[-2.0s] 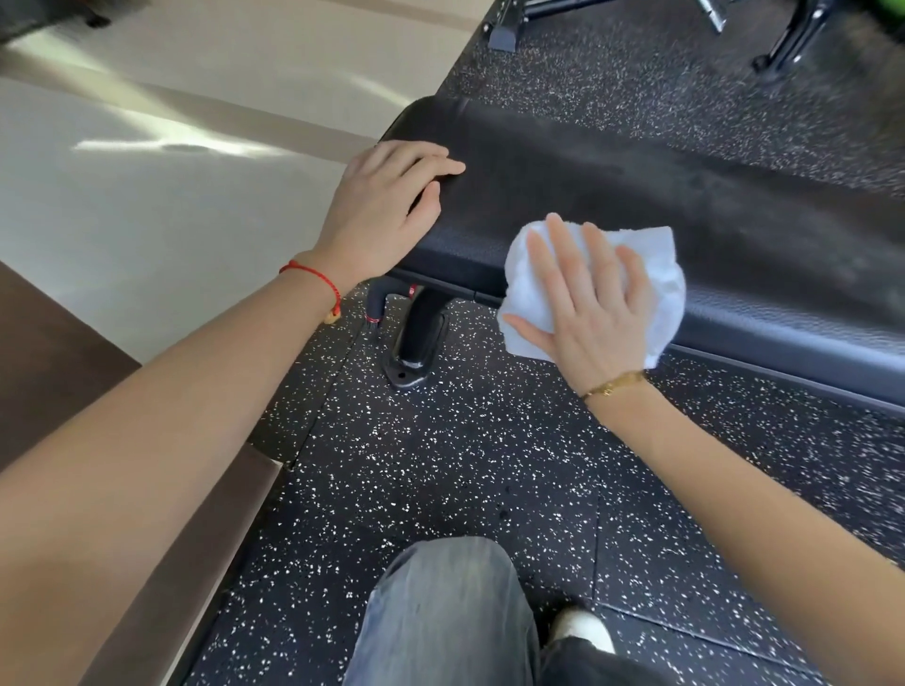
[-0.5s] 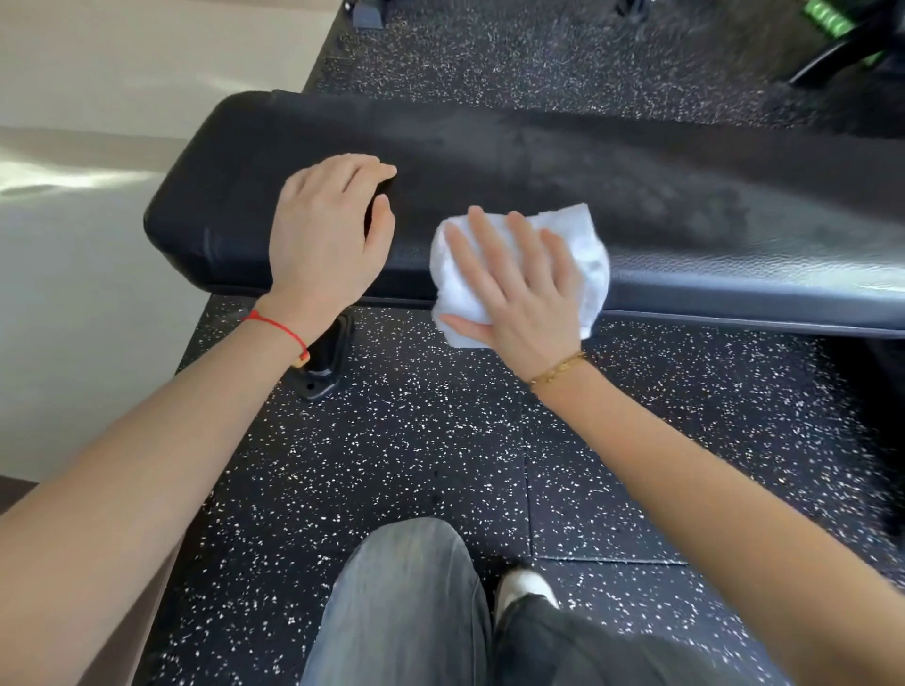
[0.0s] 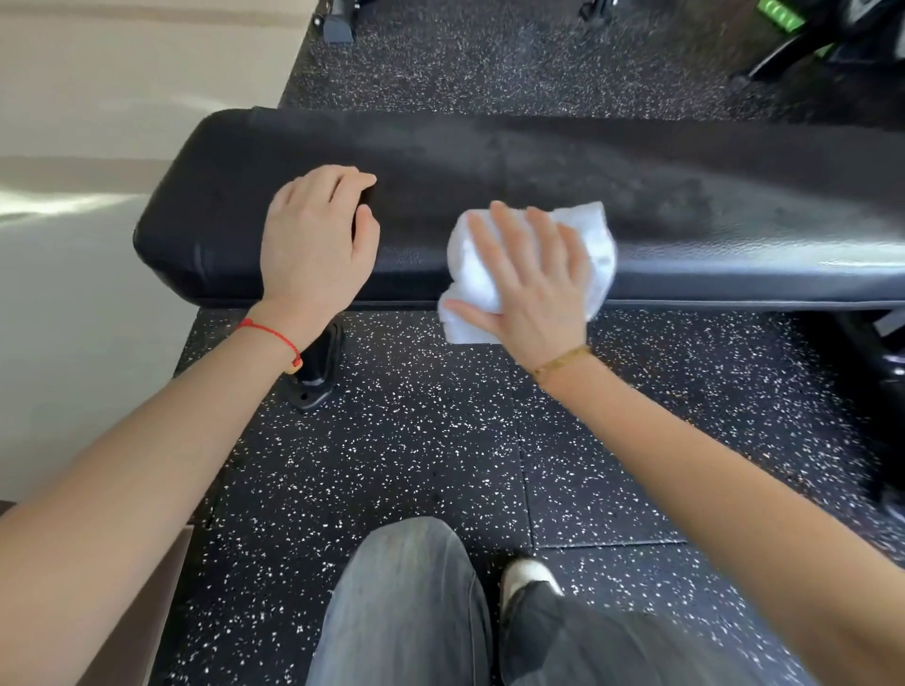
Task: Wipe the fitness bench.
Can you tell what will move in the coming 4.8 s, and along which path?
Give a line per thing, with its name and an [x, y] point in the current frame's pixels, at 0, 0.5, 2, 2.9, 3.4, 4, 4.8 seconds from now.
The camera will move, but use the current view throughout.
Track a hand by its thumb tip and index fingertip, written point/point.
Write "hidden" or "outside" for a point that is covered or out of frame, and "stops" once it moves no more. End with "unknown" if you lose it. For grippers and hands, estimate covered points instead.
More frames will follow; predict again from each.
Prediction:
white towel: [527, 272] [626, 275] [744, 273] outside outside outside outside
left hand: [355, 204]/[362, 180] [445, 200]/[444, 183] [606, 200]/[581, 179] [733, 200]/[717, 178] [762, 207]/[739, 187] [768, 209]/[747, 190] outside/[903, 180]
right hand: [453, 285]/[488, 211] [549, 294]/[591, 212] [671, 286]/[710, 222] [838, 282]/outside [868, 285]/outside [845, 274]/[883, 222] outside

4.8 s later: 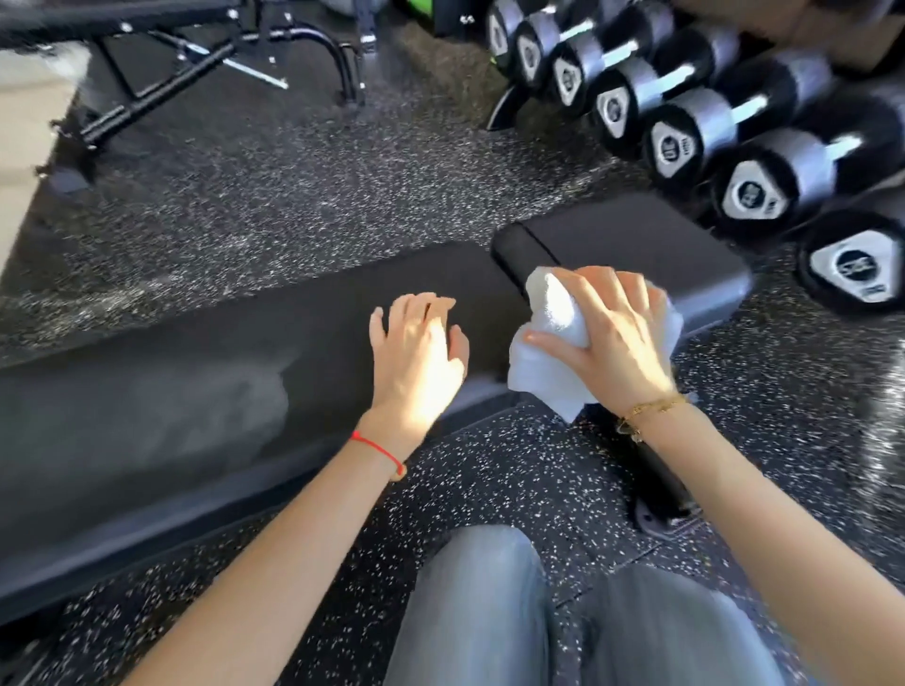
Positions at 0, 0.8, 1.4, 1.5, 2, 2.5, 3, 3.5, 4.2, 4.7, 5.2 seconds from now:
white towel: [583, 339] [630, 325] [615, 334] [618, 334] [655, 325] [721, 307] [711, 307] [644, 321] [688, 314] [721, 306] [700, 307]
left hand: [449, 328]/[445, 308] [501, 313]/[490, 289] [501, 313]/[486, 286] [498, 313]/[483, 286] [538, 309]/[508, 285] [585, 295]/[556, 272] [578, 294]/[548, 273] [507, 312]/[484, 296] [504, 320]/[485, 300] [565, 306]/[544, 284] [641, 274]/[617, 253]
right hand: [533, 324]/[555, 276] [584, 356]/[581, 293] [568, 370]/[579, 308] [574, 371]/[582, 308] [612, 358]/[621, 296] [670, 333]/[688, 269] [668, 326]/[669, 268] [606, 337]/[596, 286] [632, 349]/[646, 290] [674, 322]/[693, 262] [712, 265]/[720, 242]

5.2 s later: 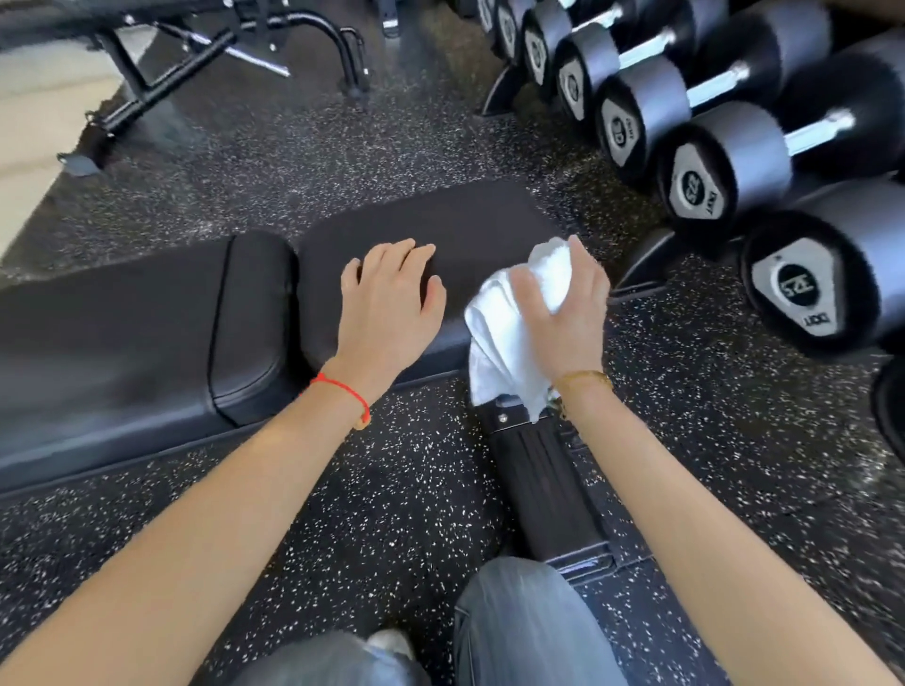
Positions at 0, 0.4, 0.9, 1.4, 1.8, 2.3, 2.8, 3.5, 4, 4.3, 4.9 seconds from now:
white towel: [519, 325] [520, 334] [536, 279] [526, 258] [528, 288] [537, 307] [522, 303] [467, 293] [462, 259] [462, 284] outside
left hand: [429, 279]/[424, 252] [428, 283]/[426, 253] [471, 230]/[464, 194] [480, 230]/[462, 203] [480, 233]/[462, 204] [473, 235]/[461, 212] [361, 281]/[357, 267] [344, 298]/[346, 273] [342, 297]/[347, 272] [344, 296]/[345, 270] outside
right hand: [517, 271]/[560, 243] [528, 285]/[557, 273] [528, 229]/[531, 244] [519, 204]/[522, 195] [521, 225]/[522, 211] [526, 255]/[536, 224] [455, 314]/[461, 267] [398, 281]/[419, 236] [407, 248]/[433, 222] [403, 269]/[418, 256] outside

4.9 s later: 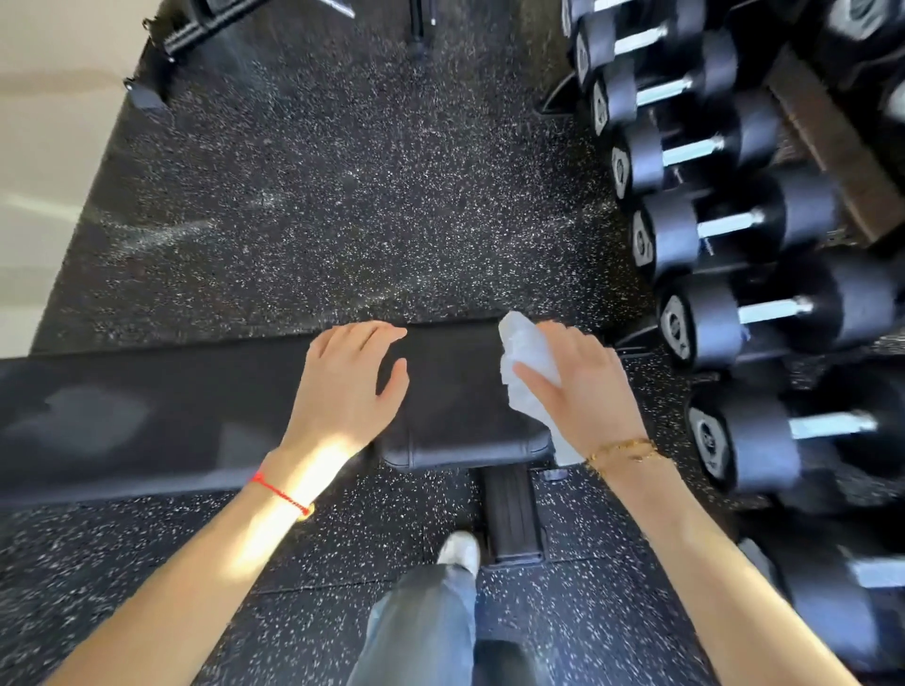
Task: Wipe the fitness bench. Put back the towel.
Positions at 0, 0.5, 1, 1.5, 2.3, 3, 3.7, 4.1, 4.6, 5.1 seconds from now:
white towel: [534, 379] outside outside outside outside outside outside outside outside outside
left hand: [396, 360]/[397, 339] outside outside outside outside outside outside outside outside outside
right hand: [520, 360]/[535, 339] outside outside outside outside outside outside outside outside outside

